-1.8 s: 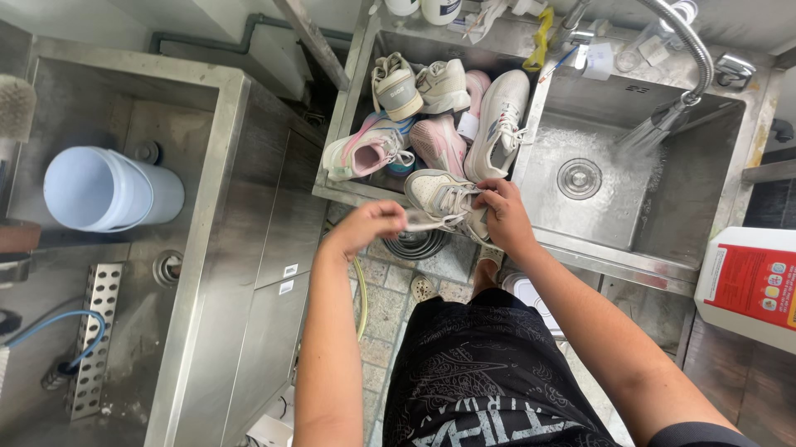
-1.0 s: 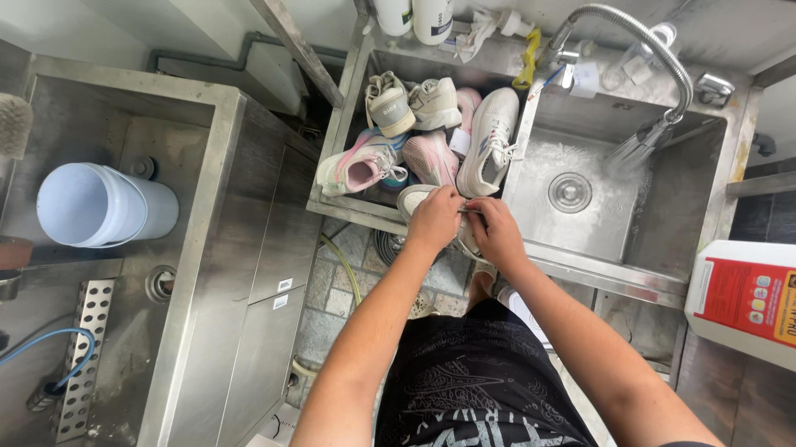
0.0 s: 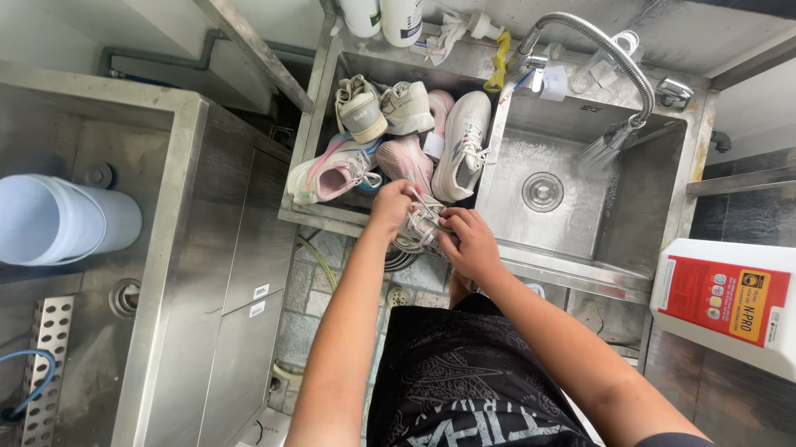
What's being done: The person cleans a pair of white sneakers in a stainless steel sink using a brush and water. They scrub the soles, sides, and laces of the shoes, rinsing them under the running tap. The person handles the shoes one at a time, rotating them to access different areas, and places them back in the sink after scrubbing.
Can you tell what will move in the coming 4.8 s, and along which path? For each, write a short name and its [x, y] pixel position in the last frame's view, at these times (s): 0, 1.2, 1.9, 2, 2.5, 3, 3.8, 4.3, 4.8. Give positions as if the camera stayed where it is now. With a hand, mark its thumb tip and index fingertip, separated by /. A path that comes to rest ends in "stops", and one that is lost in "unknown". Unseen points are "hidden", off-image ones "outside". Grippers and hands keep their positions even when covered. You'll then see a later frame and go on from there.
beige and grey sneaker: [423, 226] [428, 232] [427, 228] [429, 235] [431, 232] [404, 206] stops
white shoelace: [423, 214] [410, 209] [414, 227] [418, 228] [435, 242] [411, 223] [383, 222] [393, 226] [383, 222]
left hand: [413, 205]/[424, 195] [420, 213]/[406, 197] [415, 229]/[409, 219] [418, 233]/[414, 221] [415, 242]/[414, 239] [407, 219]/[390, 222] [352, 227]/[339, 218] [371, 237]/[368, 240] [344, 214]/[340, 214]
right hand: [440, 235]/[444, 226] [425, 233]/[428, 217] [459, 239]/[470, 215] [480, 239]/[466, 218] [416, 177]/[396, 179] [398, 181]/[408, 158] [423, 195]/[418, 163] [423, 196]/[420, 162] [426, 202]/[430, 181]

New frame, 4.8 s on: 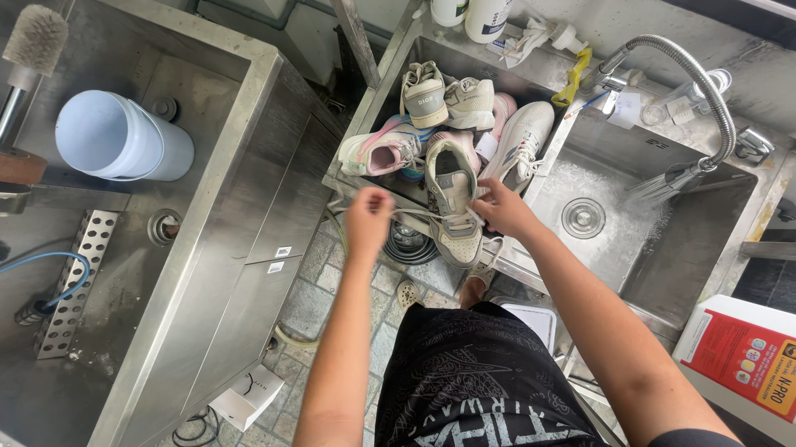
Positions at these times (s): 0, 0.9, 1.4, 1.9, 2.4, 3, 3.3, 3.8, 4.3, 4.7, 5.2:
white shoelace: [425, 215] [454, 226] [463, 221] [463, 222] [466, 225] [466, 234] [487, 255] [471, 233] [518, 260] [461, 234] [457, 233]
left hand: [390, 199]/[386, 198] [449, 200]/[445, 203] [458, 224]/[461, 199] [462, 237]/[461, 194] [462, 236]/[461, 193] [460, 237]/[461, 194] [461, 234]/[460, 194] [463, 239]/[462, 195] [457, 228]/[454, 220] [457, 238]/[453, 234] [455, 243]/[443, 238]
right hand: [473, 205]/[479, 185] [466, 274]/[450, 235] [465, 211]/[476, 215] [468, 215]/[481, 219] [469, 216]/[482, 217] [465, 218]/[478, 212] [513, 278]/[516, 289] [473, 221]/[481, 219] [554, 271]/[567, 264] [479, 244]/[462, 224] [490, 224]/[495, 222]

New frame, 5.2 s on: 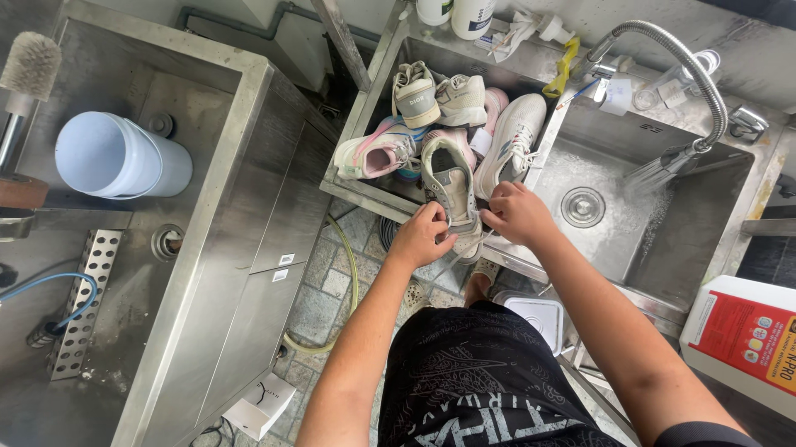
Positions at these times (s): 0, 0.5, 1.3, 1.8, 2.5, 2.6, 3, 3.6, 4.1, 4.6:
beige and grey sneaker: [453, 192] [451, 196] [452, 204] [454, 201] [457, 205] [453, 209] [455, 211] [454, 202] stops
white shoelace: [458, 227] [432, 219] [455, 227] [458, 227] [460, 225] [447, 217] [462, 208] [452, 197] [457, 188] [458, 187]
left hand: [455, 238]/[443, 233] [404, 207]/[406, 197] [448, 224]/[438, 214] [454, 203]/[449, 204] [450, 221]/[448, 214] [444, 210]/[443, 206] [455, 213]/[449, 201] [448, 185]/[445, 182] [446, 183]/[447, 188] [464, 221]/[452, 217]
right hand: [490, 216]/[494, 214] [456, 223]/[456, 214] [465, 216]/[464, 215] [454, 222]/[462, 211] [468, 193]/[463, 198] [451, 216]/[454, 210] [457, 203]/[454, 207] [448, 209]/[450, 206] [454, 208]/[460, 197] [471, 192]/[468, 189]

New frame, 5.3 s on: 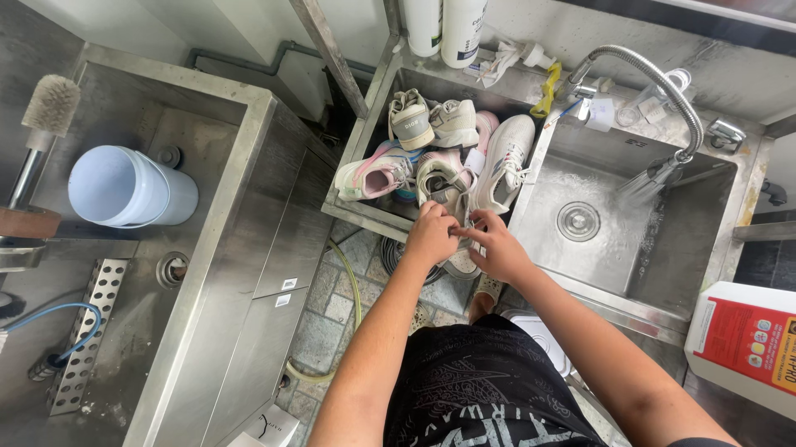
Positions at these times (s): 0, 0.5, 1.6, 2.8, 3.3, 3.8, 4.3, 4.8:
beige and grey sneaker: [448, 211] [447, 214] [454, 235] [454, 187] [451, 188] [451, 194] [442, 191] [444, 188]
white shoelace: [458, 226] [474, 234] [455, 237] [415, 216] [422, 209] [452, 219] [448, 224] [432, 198]
left hand: [456, 235]/[456, 229] [466, 242]/[454, 237] [452, 237]/[450, 243] [353, 223]/[359, 217] [405, 192]/[400, 180] [446, 188]/[444, 189] [460, 232]/[452, 217] [445, 214]/[445, 210]
right hand: [473, 253]/[460, 235] [481, 225]/[499, 231] [470, 216]/[463, 207] [480, 177]/[481, 174] [471, 180]/[472, 178] [472, 185]/[471, 179] [461, 191]/[463, 184] [461, 187]/[461, 177]

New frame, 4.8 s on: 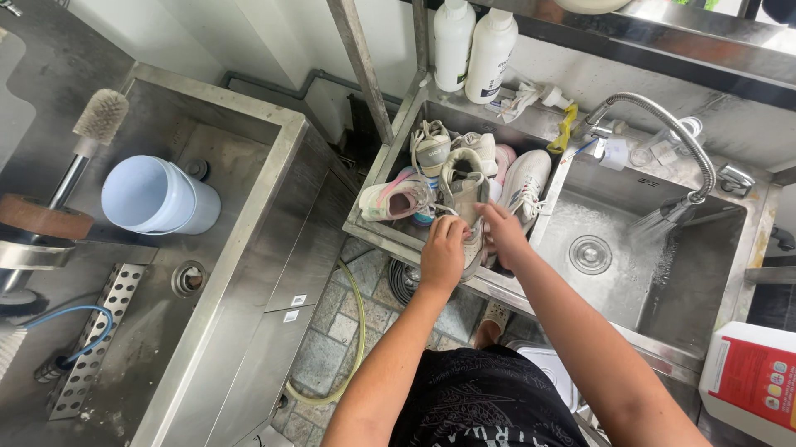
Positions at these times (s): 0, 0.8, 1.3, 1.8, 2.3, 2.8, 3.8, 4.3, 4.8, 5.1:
beige and grey sneaker: [464, 209] [509, 192] [518, 191] [486, 194] [507, 190] [497, 199] [495, 223] [519, 222] [513, 225] [513, 225]
white shoelace: [453, 217] [475, 237] [380, 216] [462, 223] [494, 321] [482, 221] [433, 191] [508, 201] [519, 194] [520, 180]
left hand: [465, 233]/[465, 229] [457, 272]/[443, 282] [311, 202]/[303, 215] [494, 237]/[484, 237] [480, 259]/[471, 266] [474, 224]/[468, 222] [417, 205]/[429, 206] [496, 207]/[494, 206] [681, 283]/[710, 263] [586, 268]/[588, 198]
right hand: [479, 209]/[479, 199] [511, 198]/[522, 181] [519, 197]/[528, 179] [491, 205]/[492, 191] [514, 192]/[513, 183] [503, 201]/[504, 189] [504, 225]/[511, 213] [484, 247]/[510, 191] [515, 210]/[525, 205] [514, 205]/[516, 199]

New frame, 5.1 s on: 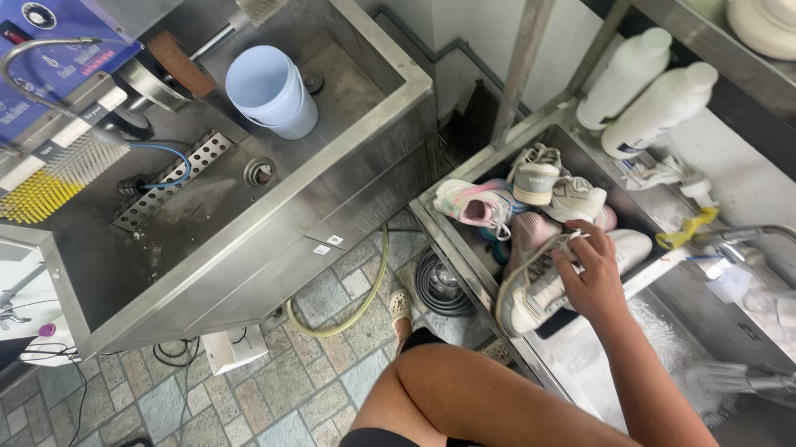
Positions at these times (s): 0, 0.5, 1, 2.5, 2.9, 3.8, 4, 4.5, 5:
beige and grey sneaker: [542, 283] [542, 283] [542, 283] [481, 242] [481, 220] [461, 209] stops
beige and grey sneaker: [535, 174] [535, 174] [535, 174] [433, 93] [425, 110] [521, 325] [535, 325] [607, 355] [589, 346]
white shoelace: [575, 236] [463, 173] [373, 93] [293, 89] [293, 89] hidden hidden hidden hidden
left hand: [603, 358]/[639, 288] [482, 229]/[500, 166] [384, 112]/[380, 121] [410, 192]/[396, 172] [395, 212]/[386, 194] [525, 277]/[532, 276] [536, 285]/[545, 281] [585, 278]/[580, 284] [597, 250]/[599, 256]
right hand: [557, 254]/[562, 248] [507, 198]/[491, 203] [478, 207]/[486, 194] [499, 255]/[490, 264] [491, 231]/[486, 238] [500, 371]/[507, 377] [499, 362]/[518, 383] [519, 353]/[585, 333] [522, 360]/[584, 337]

